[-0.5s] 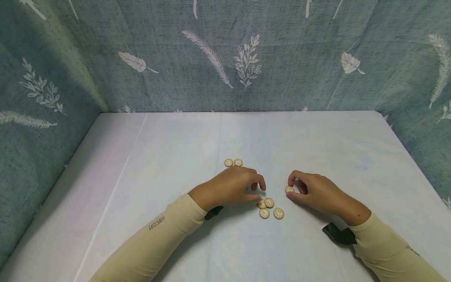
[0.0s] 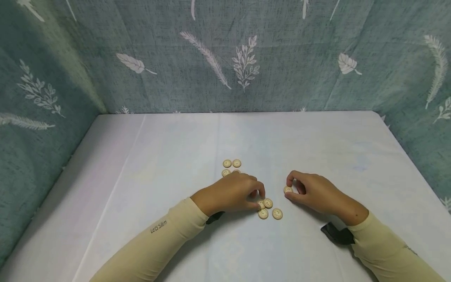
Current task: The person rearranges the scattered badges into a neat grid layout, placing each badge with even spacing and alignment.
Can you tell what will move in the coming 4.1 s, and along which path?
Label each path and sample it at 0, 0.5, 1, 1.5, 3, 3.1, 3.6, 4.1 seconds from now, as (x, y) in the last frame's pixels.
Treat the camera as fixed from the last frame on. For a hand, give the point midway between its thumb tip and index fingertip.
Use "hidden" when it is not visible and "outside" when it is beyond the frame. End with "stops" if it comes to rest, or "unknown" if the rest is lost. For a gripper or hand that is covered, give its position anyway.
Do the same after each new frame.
round cream badge: (261, 205) (261, 205) (260, 205) (260, 203) (227, 183) stops
left hand: (254, 203) (255, 205) (255, 204) (254, 204) (221, 184) stops

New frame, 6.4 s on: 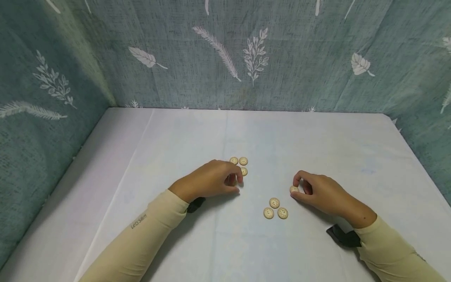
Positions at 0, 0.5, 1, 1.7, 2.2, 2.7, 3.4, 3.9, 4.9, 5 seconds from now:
left hand: (232, 188) (238, 195) (244, 201) (251, 209) (254, 214) (258, 215) (261, 215) (261, 222) stops

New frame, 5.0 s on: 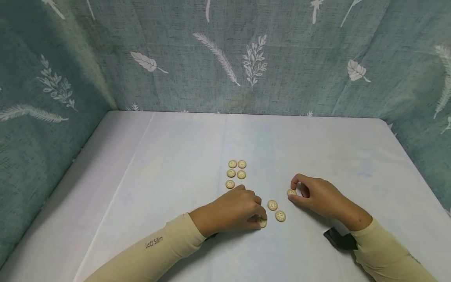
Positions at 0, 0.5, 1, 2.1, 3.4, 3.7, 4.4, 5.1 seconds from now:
round cream badge: (262, 222) (262, 222) (261, 223) (252, 201) (245, 190) (243, 190) (243, 188) (242, 186)
left hand: (256, 224) (255, 224) (254, 221) (246, 201) (238, 190) (237, 190) (237, 189) (237, 187)

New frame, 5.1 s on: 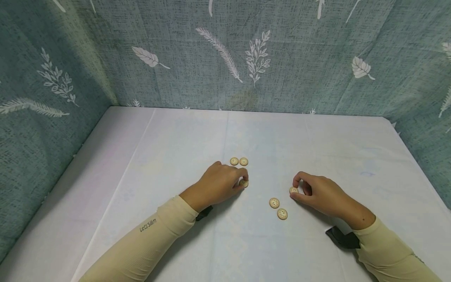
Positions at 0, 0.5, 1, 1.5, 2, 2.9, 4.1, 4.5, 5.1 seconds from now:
round cream badge: (274, 203) (274, 203) (274, 203) (274, 203) (274, 203) (274, 203) (273, 204) (268, 204) (262, 206)
left hand: (238, 184) (239, 183) (239, 183) (241, 184) (245, 188) (255, 198) (263, 208) (259, 208) (256, 207)

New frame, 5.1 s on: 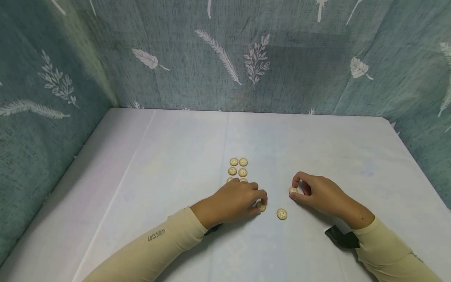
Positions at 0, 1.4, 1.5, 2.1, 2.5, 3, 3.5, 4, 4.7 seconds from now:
round cream badge: (261, 206) (263, 200) (260, 187) (254, 165) (255, 160) (254, 168) stops
round cream badge: (293, 190) (296, 184) (293, 176) (296, 188) (295, 189) (297, 197) stops
left hand: (256, 208) (257, 196) (255, 187) (249, 163) (251, 159) (251, 167) (250, 165) (236, 176) (223, 188)
right hand: (286, 191) (289, 184) (287, 180) (288, 189) (288, 190) (289, 198) stops

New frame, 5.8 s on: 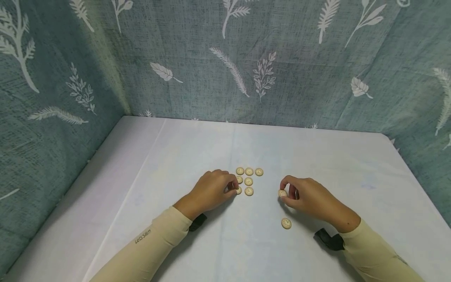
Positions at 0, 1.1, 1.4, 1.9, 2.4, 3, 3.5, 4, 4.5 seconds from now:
round cream badge: (283, 193) (260, 182) stops
right hand: (276, 194) (253, 184) (253, 185) (252, 184) (252, 183) (252, 182) (256, 190) (276, 209) (284, 224)

